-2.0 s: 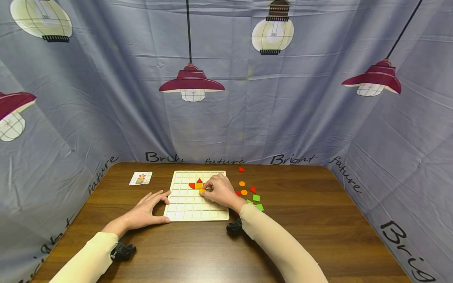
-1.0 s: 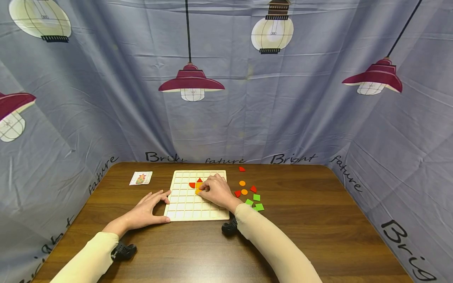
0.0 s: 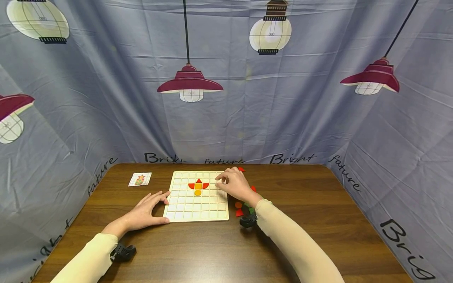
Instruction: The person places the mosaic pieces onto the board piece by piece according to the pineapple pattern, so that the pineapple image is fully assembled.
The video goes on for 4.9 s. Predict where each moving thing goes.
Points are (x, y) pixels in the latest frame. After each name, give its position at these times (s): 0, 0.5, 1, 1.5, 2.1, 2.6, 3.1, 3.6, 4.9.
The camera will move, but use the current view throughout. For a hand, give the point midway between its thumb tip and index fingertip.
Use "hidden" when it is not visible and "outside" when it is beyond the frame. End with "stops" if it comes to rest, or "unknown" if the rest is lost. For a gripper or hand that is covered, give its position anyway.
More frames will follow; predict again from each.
red quarter-circle tile: (254, 189) (254, 189) (254, 189) (254, 189) (254, 189) (254, 189) (253, 189) (252, 188) (264, 191)
right hand: (220, 184) (237, 180) (251, 180) (255, 182) (258, 184) (259, 185) (257, 189) (257, 189) (267, 193)

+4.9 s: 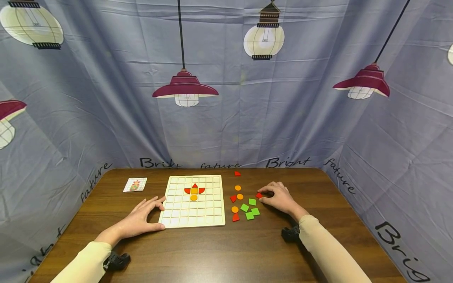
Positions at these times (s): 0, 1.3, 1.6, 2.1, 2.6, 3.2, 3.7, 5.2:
red quarter-circle tile: (260, 195) (237, 188) (212, 193) (203, 197) stops
right hand: (263, 197) (241, 190) (217, 195) (207, 198) (206, 198) (206, 198) (223, 187) (238, 200)

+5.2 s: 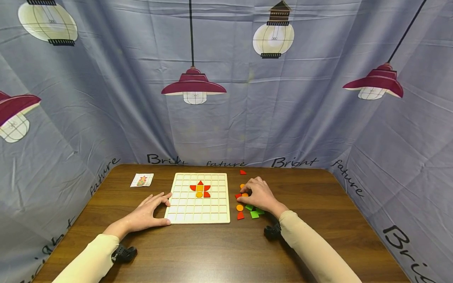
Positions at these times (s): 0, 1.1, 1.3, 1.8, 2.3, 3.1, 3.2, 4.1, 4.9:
red quarter-circle tile: (238, 197) (237, 196) (236, 196) (236, 197) (238, 198) (238, 199) (238, 199) (215, 190) (192, 194)
right hand: (243, 198) (242, 198) (241, 198) (239, 199) (243, 200) (243, 200) (244, 200) (221, 192) (198, 195)

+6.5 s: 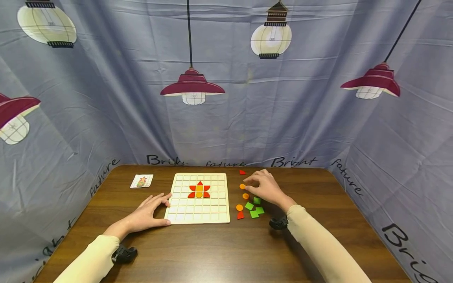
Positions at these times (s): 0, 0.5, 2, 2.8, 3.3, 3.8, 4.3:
green square tile: (257, 200) (257, 200) (256, 196) (208, 199) (199, 201) stops
right hand: (249, 186) (262, 200) (263, 197) (215, 200) (206, 202) (205, 201) (211, 196)

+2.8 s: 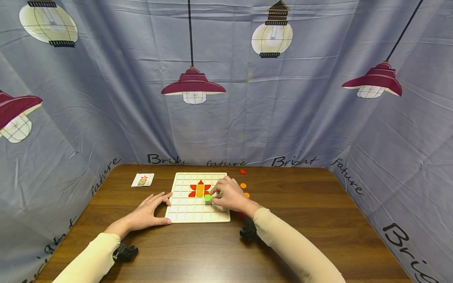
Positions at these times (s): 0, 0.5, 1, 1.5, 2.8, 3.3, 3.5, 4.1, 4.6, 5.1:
green square tile: (208, 198) (200, 200) stops
orange round tile: (246, 195) (246, 195) (246, 195) (246, 195) (246, 195) (246, 195) (246, 195) (245, 195) (229, 193) (210, 199)
right hand: (215, 199) (207, 201) (206, 200) (211, 196) (249, 196) (250, 196) (250, 196) (250, 198) (234, 195) (215, 201)

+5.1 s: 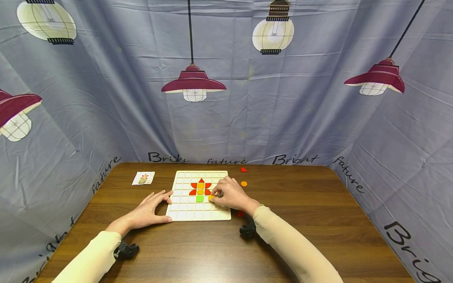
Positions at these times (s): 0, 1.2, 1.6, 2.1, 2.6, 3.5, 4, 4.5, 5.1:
orange round tile: (243, 183) (243, 183) (243, 183) (243, 183) (243, 183) (244, 183) (242, 184) (243, 184) (221, 186)
right hand: (216, 200) (213, 200) (226, 190) (246, 182) (250, 183) (248, 185) (247, 185) (248, 186) (225, 189)

